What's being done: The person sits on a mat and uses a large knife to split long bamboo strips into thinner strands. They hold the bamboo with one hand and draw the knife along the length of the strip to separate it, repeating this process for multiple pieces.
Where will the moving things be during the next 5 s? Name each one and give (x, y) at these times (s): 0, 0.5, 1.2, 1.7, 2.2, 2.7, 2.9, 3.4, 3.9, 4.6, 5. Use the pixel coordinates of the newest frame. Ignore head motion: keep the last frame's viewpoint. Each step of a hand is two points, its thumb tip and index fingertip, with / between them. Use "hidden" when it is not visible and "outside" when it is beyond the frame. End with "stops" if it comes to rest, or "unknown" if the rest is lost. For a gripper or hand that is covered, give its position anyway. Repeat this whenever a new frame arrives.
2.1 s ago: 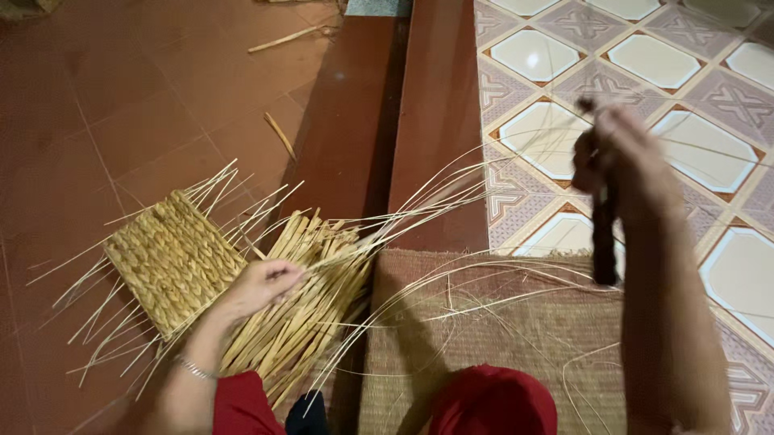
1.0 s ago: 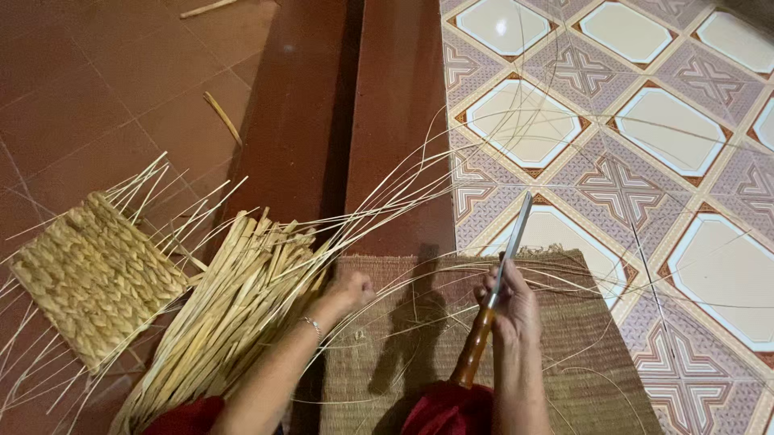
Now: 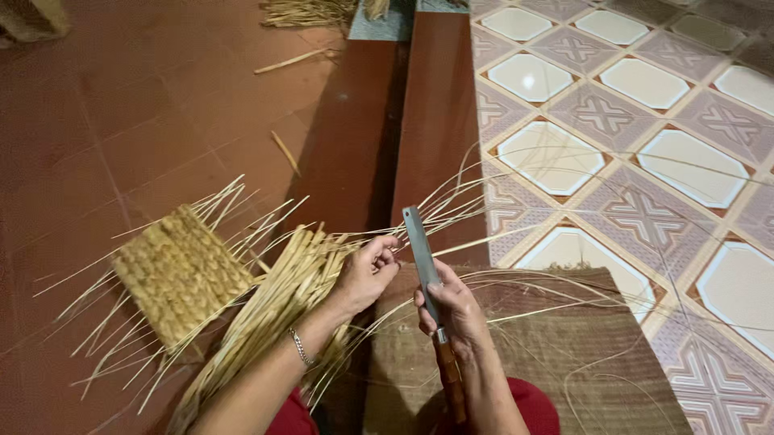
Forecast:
large knife with wooden handle: (434, 312) (468, 297) (396, 328) (422, 321) (441, 318) (411, 325) (404, 330) (417, 322) (464, 313) (438, 321) (419, 326)
long thin bamboo strip: (466, 245) (407, 269) (380, 281) (310, 245) (331, 299) (323, 321) (323, 330) (330, 339) (330, 336) (324, 339) (329, 327)
left hand: (394, 265)/(397, 249) (322, 301)/(321, 305) (362, 310)/(365, 307) (357, 262)/(357, 260) (376, 308)/(382, 318) (373, 298)/(380, 292) (376, 305)/(382, 302) (385, 314)/(384, 317) (378, 306)/(378, 306) (373, 311)/(373, 316) (371, 305)/(371, 307)
right hand: (432, 285)/(424, 256) (466, 269)/(471, 241) (388, 311)/(384, 277) (423, 307)/(408, 266) (437, 293)/(436, 256) (411, 311)/(406, 275) (401, 317)/(398, 293) (419, 309)/(418, 290) (466, 292)/(462, 270) (435, 301)/(431, 275) (419, 310)/(413, 276)

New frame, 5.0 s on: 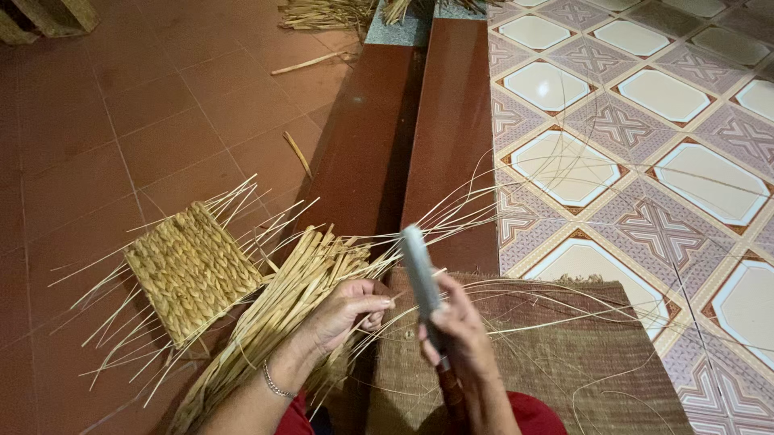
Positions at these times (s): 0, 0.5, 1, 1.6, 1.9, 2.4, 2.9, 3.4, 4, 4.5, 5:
large knife with wooden handle: (434, 326) (423, 329) (469, 315) (421, 329) (465, 314) (487, 311) (446, 321) (423, 326) (433, 320) (435, 317) (430, 325)
long thin bamboo strip: (345, 324) (347, 333) (342, 321) (351, 332) (344, 329) (366, 296) (376, 289) (381, 302) stops
left hand: (386, 304)/(386, 306) (385, 303)/(383, 308) (383, 296)/(382, 305) (388, 307)/(390, 314) (386, 302)/(388, 307) (372, 301)/(373, 309) (381, 293)/(380, 297) (383, 305)/(383, 307) (372, 314)/(372, 314) (370, 317)/(374, 311) (372, 309)/(370, 315)
right hand: (435, 310)/(430, 276) (421, 314)/(417, 296) (469, 291)/(466, 272) (423, 315)/(419, 295) (464, 297)/(460, 272) (489, 287)/(482, 263) (440, 299)/(432, 268) (422, 305)/(421, 288) (433, 300)/(433, 282) (432, 298)/(434, 281) (426, 305)/(427, 292)

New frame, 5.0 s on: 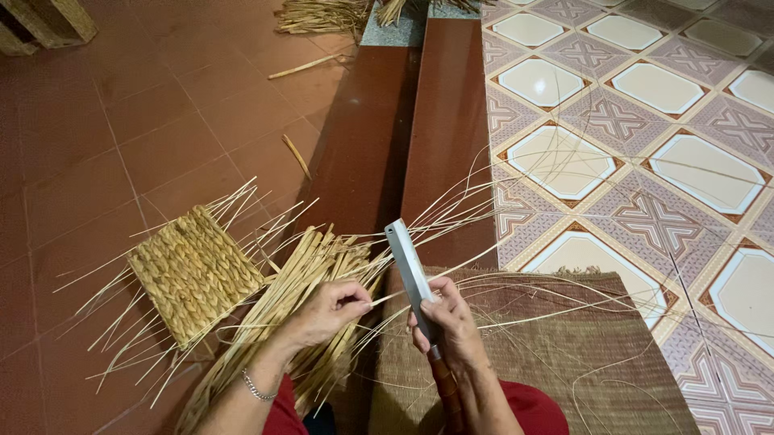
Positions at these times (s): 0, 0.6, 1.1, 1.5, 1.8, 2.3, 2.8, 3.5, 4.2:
large knife with wooden handle: (427, 321) (466, 309) (500, 297) (481, 299) (382, 349) (382, 370) (399, 405) outside outside
long thin bamboo strip: (375, 302) (329, 303) (300, 233) (31, 163) (298, 283) (339, 387) (330, 364) (337, 419) (340, 419)
left hand: (370, 307)/(368, 313) (327, 306)/(323, 312) (296, 237)/(297, 235) (44, 167)/(38, 170) (271, 293)/(277, 288) (308, 376)/(320, 368) (306, 388)/(311, 378) outside/(329, 426) (325, 433)/(327, 426)
right hand: (423, 301)/(423, 289) (467, 287)/(469, 273) (508, 272)/(504, 259) (482, 279)/(474, 257) (377, 333)/(365, 279) (373, 348)/(361, 306) (391, 389)/(377, 331) (367, 423)/(365, 392) (363, 419)/(356, 387)

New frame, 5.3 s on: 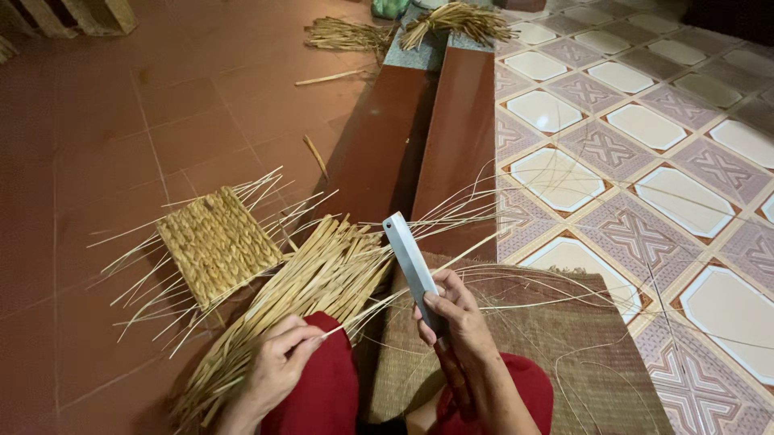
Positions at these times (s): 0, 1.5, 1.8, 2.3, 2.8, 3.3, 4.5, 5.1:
large knife with wooden handle: (431, 314) (474, 265) (475, 265) (509, 262) (529, 279) (457, 272) (445, 267) (440, 270)
long thin bamboo strip: (345, 324) (329, 276) (326, 272) (315, 270) (299, 261) (306, 250) (346, 279) (326, 288)
left hand: (317, 340)/(322, 335) (318, 276)/(318, 281) (317, 277)/(319, 279) (307, 274)/(306, 276) (280, 273)/(285, 276) (301, 264)/(302, 261) (330, 288)/(333, 293) (318, 283)/(320, 281)
right hand: (428, 293)/(423, 279) (476, 244)/(476, 235) (478, 245)/(477, 237) (506, 253)/(495, 258) (527, 251)/(518, 252) (455, 262)/(455, 241) (445, 251)/(442, 245) (440, 254)/(438, 250)

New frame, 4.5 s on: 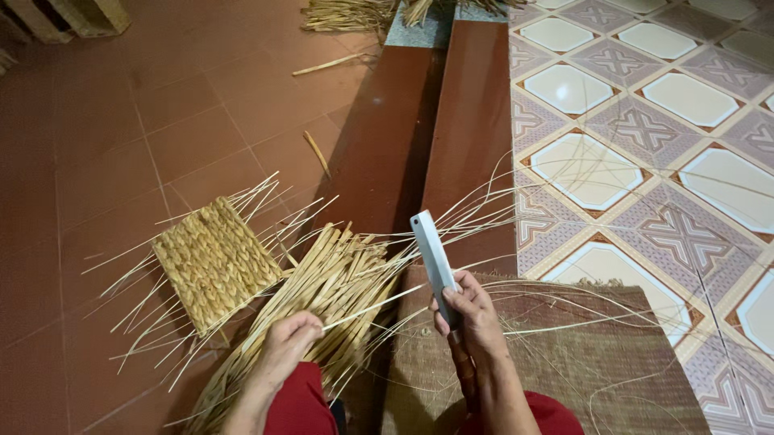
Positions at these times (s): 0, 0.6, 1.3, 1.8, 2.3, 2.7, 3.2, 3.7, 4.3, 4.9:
large knife with wooden handle: (449, 309) (444, 311) (425, 322) (457, 313) (490, 306) (480, 316) (402, 340) (427, 329) (406, 336) (468, 317)
long thin bamboo strip: (333, 325) (310, 335) (352, 326) (330, 329) (314, 326) (322, 302) (342, 309) (334, 305) (346, 310) (338, 301)
left hand: (318, 331)/(322, 335) (305, 324)/(309, 319) (346, 331)/(350, 333) (323, 334)/(328, 334) (306, 330)/(311, 332) (311, 316)/(316, 308) (332, 322)/(337, 315) (326, 316)/(332, 306) (333, 321)/(337, 311) (328, 315)/(335, 307)
right hand: (448, 290)/(445, 281) (442, 291)/(440, 284) (422, 300)/(420, 294) (457, 286)/(456, 281) (495, 277)/(493, 270) (481, 292)/(474, 274) (394, 324)/(386, 285) (425, 310)/(412, 265) (401, 316)/(400, 274) (467, 287)/(477, 248)

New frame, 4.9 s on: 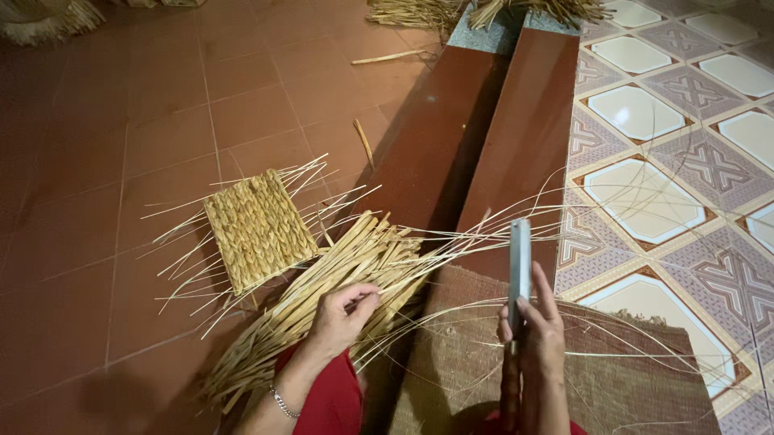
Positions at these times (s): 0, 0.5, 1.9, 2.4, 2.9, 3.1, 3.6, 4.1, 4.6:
large knife with wooden handle: (515, 329) (450, 332) (440, 342) (444, 339) (506, 311) (523, 309) (552, 323) (632, 361) (628, 349)
long thin bamboo strip: (385, 289) (395, 298) (426, 302) (419, 310) (390, 304) (367, 292) (348, 261) (479, 137) (473, 241)
left hand: (373, 300)/(380, 294) (381, 305)/(387, 298) (391, 319)/(395, 324) (394, 325)/(401, 325) (366, 306)/(372, 303) (351, 300)/(356, 298) (338, 275)/(343, 264) (469, 161)/(472, 147) (452, 249)/(453, 245)
right hand: (520, 298)/(534, 261) (447, 313)/(440, 284) (436, 325)/(430, 297) (444, 319)/(441, 301) (510, 300)/(506, 269) (526, 295)/(520, 269) (567, 301)/(555, 279) (663, 343)/(655, 328) (657, 331)/(653, 320)

